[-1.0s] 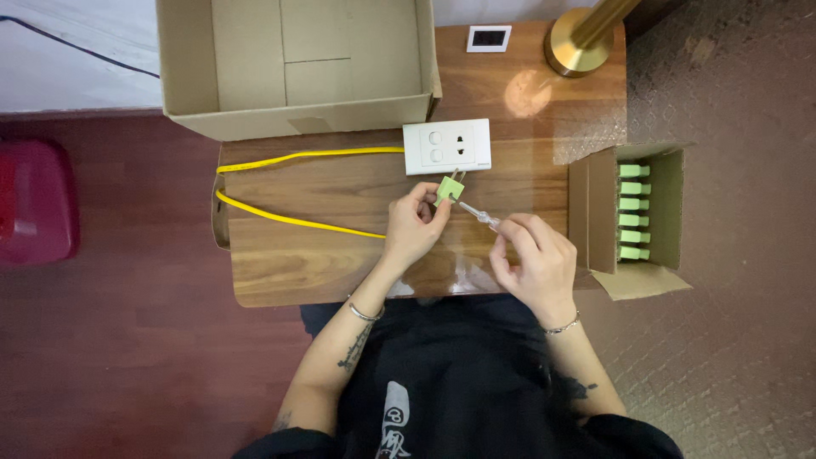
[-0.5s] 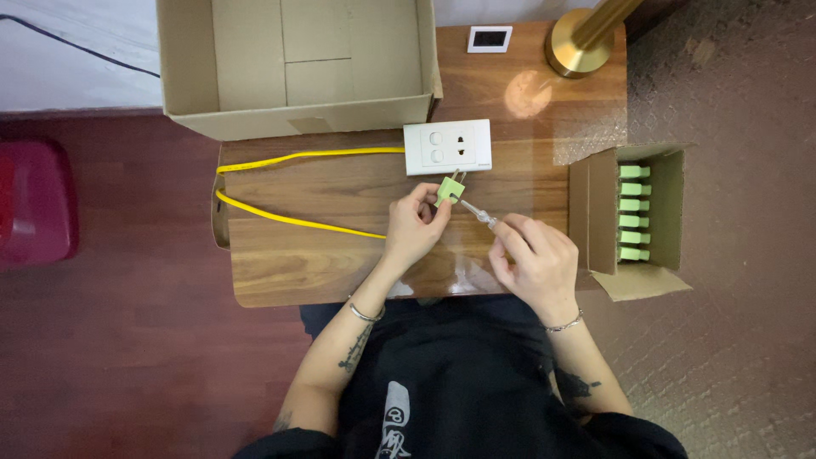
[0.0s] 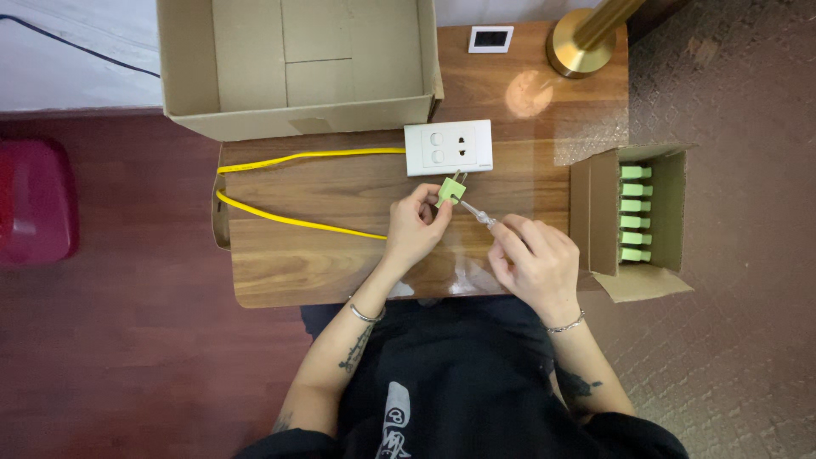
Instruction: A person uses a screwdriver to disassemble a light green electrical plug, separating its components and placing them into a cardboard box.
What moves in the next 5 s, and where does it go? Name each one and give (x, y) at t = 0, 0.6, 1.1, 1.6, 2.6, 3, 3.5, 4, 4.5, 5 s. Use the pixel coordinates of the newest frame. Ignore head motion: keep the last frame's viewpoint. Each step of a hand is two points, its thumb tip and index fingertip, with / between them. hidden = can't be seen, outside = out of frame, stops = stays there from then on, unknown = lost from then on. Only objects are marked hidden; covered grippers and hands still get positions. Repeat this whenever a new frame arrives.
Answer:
right hand: (504, 237)/(491, 230) (501, 237)/(492, 230) (487, 232)/(497, 224) (495, 229)/(497, 218) (498, 218)/(502, 207) stops

